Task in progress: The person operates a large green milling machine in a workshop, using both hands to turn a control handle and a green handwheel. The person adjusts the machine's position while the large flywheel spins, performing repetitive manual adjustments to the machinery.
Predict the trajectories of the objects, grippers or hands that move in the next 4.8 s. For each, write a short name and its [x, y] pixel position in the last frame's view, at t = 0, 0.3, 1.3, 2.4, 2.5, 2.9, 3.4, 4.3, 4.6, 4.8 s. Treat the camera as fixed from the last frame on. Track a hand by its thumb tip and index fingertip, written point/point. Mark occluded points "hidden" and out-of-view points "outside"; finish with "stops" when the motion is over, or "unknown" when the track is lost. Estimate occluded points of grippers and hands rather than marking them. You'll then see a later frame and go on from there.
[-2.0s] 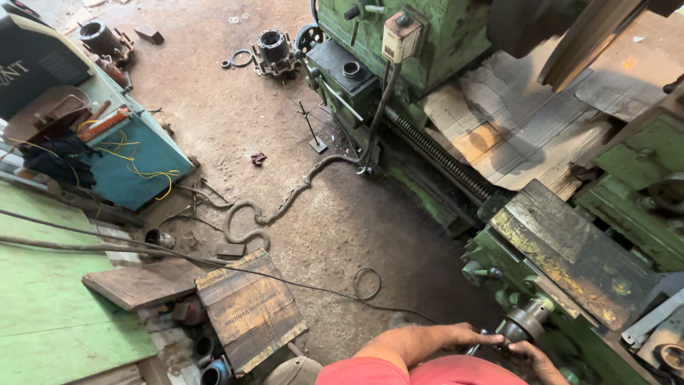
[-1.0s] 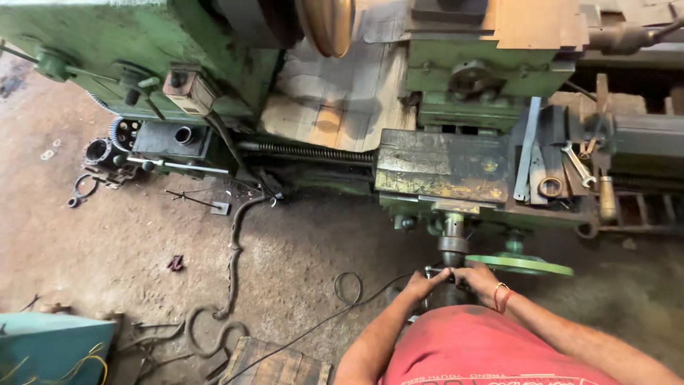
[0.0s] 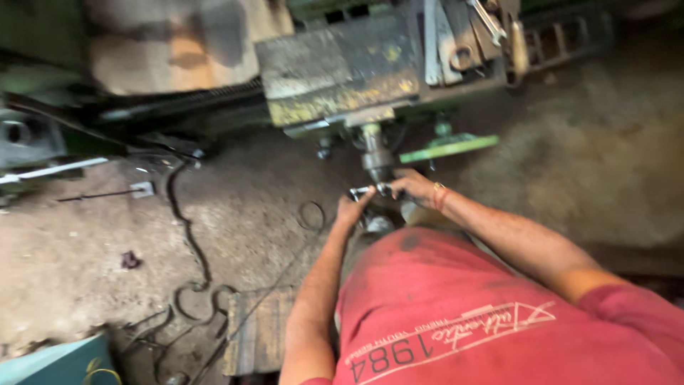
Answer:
steel ball-crank handle: [379, 190] [372, 185] [370, 179] [352, 175] [353, 174] [353, 175] [357, 175] [359, 184] stops
left hand: [373, 190]/[366, 195] [366, 185]/[360, 194] [362, 182]/[353, 190] [362, 176]/[350, 184] [362, 176]/[351, 184] [363, 176]/[352, 184] [353, 166]/[364, 180] [356, 165]/[367, 176] [358, 165]/[370, 175] [360, 165]/[376, 178]
right hand: [390, 187]/[386, 182] [390, 187]/[382, 171] [381, 177]/[376, 171] [354, 169]/[363, 165] [355, 168]/[366, 163] [352, 170]/[361, 165] [354, 165]/[358, 167] stops

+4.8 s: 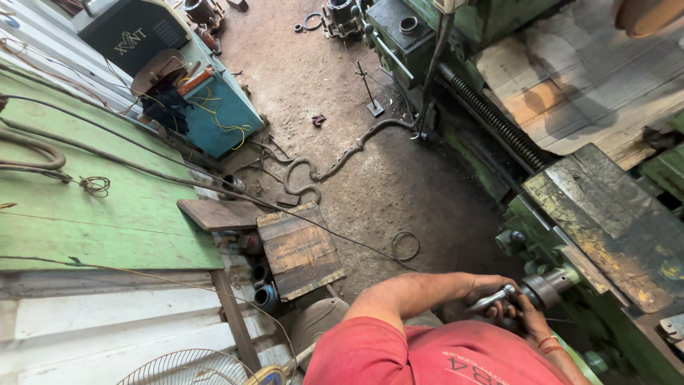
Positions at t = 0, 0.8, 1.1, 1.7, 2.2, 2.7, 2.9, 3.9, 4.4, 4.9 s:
steel ball-crank handle: [502, 295] [499, 297] [500, 300] [496, 299] [501, 303] [501, 307] [498, 304] [484, 292] [484, 292] [477, 295]
left hand: [524, 294]/[519, 314] [516, 291]/[511, 299] [514, 292]/[510, 302] [504, 288]/[504, 302] [506, 289]/[502, 307] [502, 297]/[497, 315] [503, 301]/[494, 316] [498, 315]/[497, 305] [500, 333]/[509, 320] [493, 336]/[487, 329]
right hand: [512, 286]/[510, 296] [524, 285]/[506, 295] [521, 287]/[504, 299] [511, 281]/[506, 302] [518, 285]/[506, 301] [521, 291]/[498, 297] [516, 292]/[497, 295] [498, 302]/[489, 298] [497, 303]/[491, 298] [485, 304]/[488, 305]

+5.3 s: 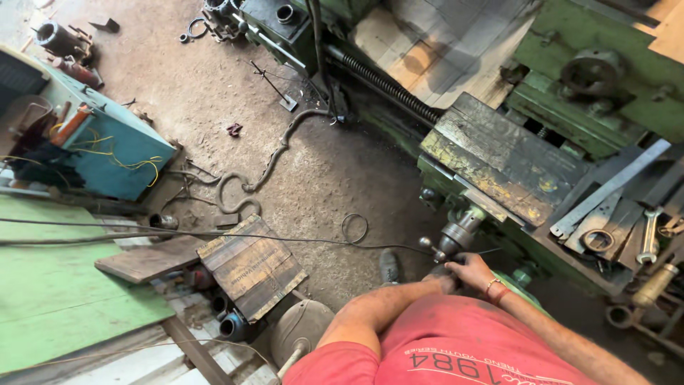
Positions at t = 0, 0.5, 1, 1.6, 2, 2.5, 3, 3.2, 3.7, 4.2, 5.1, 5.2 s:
steel ball-crank handle: [440, 256] [451, 260] [449, 259] [454, 262] [453, 262] [456, 265] [457, 264] [456, 265] [456, 263] stops
left hand: [472, 292]/[469, 282] [475, 298]/[471, 285] [464, 287]/[457, 284] [459, 286]/[455, 273] [457, 287]/[452, 280] [473, 274]/[466, 274] [464, 248]/[469, 263] [465, 250]/[460, 266] [464, 252]/[455, 265] [464, 257]/[454, 259] [464, 259]/[442, 250] [463, 260]/[439, 247]
right hand: [446, 264]/[449, 263] [453, 272]/[462, 271] [446, 265]/[451, 259] [448, 251]/[448, 252] [447, 247]/[448, 259] [453, 259]/[451, 267] [459, 257]/[459, 259] [461, 260]/[458, 263] [464, 265]/[462, 263] [470, 268]/[463, 263] [463, 270]/[459, 257] [464, 271]/[459, 258]

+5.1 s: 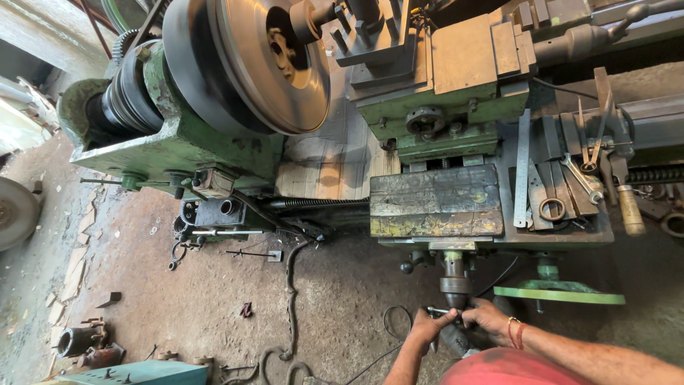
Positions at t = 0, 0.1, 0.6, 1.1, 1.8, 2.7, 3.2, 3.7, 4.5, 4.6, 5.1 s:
left hand: [455, 312]/[438, 312] [455, 312]/[434, 311] [447, 310]/[432, 316] [443, 312]/[438, 321] [447, 313]/[440, 322] [446, 312]/[440, 322] [435, 301]/[448, 317] [443, 304]/[456, 319] [457, 306]/[457, 315] [457, 306]/[457, 315] [455, 301]/[466, 315]
right hand: [464, 321]/[453, 310] [465, 322]/[455, 311] [467, 322]/[453, 309] [469, 325]/[453, 309] [446, 310]/[456, 314] [437, 304]/[454, 309] [442, 304]/[446, 309] [444, 304]/[446, 308] [446, 298]/[454, 309] stops

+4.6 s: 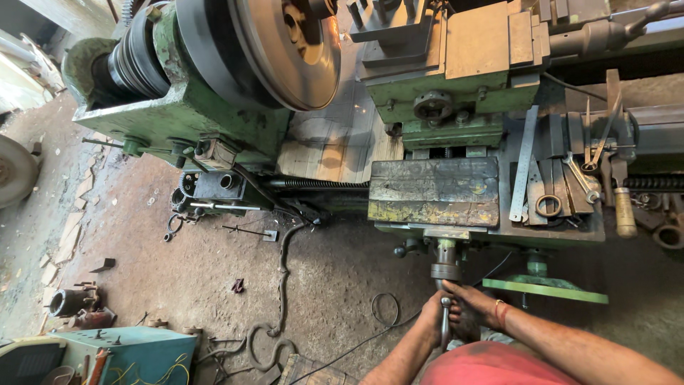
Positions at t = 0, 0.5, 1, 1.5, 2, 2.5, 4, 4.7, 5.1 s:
steel ball-crank handle: [446, 307] [454, 305] [452, 298] [443, 293] [441, 298] [439, 298] [457, 299] [459, 306] [453, 304]
left hand: [451, 294]/[450, 302] [450, 289]/[459, 303] [453, 287]/[464, 300] [469, 290]/[460, 290] [483, 308]/[481, 298] [476, 302]/[471, 296] [482, 310]/[476, 302] [447, 292]/[462, 296] [448, 292]/[457, 295]
right hand: [444, 282]/[451, 298] [443, 281]/[451, 301] [445, 280]/[449, 299] [452, 286]/[452, 289] [442, 300]/[453, 300] [442, 300]/[447, 292] [437, 296]/[451, 290] [447, 296]/[450, 287] [452, 295]/[452, 291]

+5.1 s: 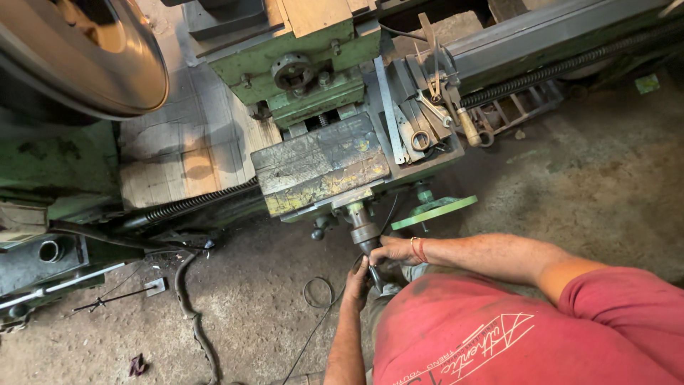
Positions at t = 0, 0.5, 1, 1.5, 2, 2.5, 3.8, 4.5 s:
steel ball-crank handle: [373, 267] [372, 264] [373, 263] [368, 262] [364, 271] [360, 253] [351, 275] [352, 279]
left hand: [364, 258]/[372, 256] [365, 259]/[371, 262] [365, 260]/[369, 268] [364, 260]/[361, 275] [360, 271]/[354, 287] [354, 254]/[344, 265] [354, 266]/[348, 281] [350, 262]/[367, 270]
right hand: [371, 261]/[368, 256] [379, 260]/[369, 253] [381, 260]/[369, 252] [375, 260]/[385, 252] [336, 349]/[322, 347] outside [345, 263]/[367, 251] [348, 265]/[354, 270]

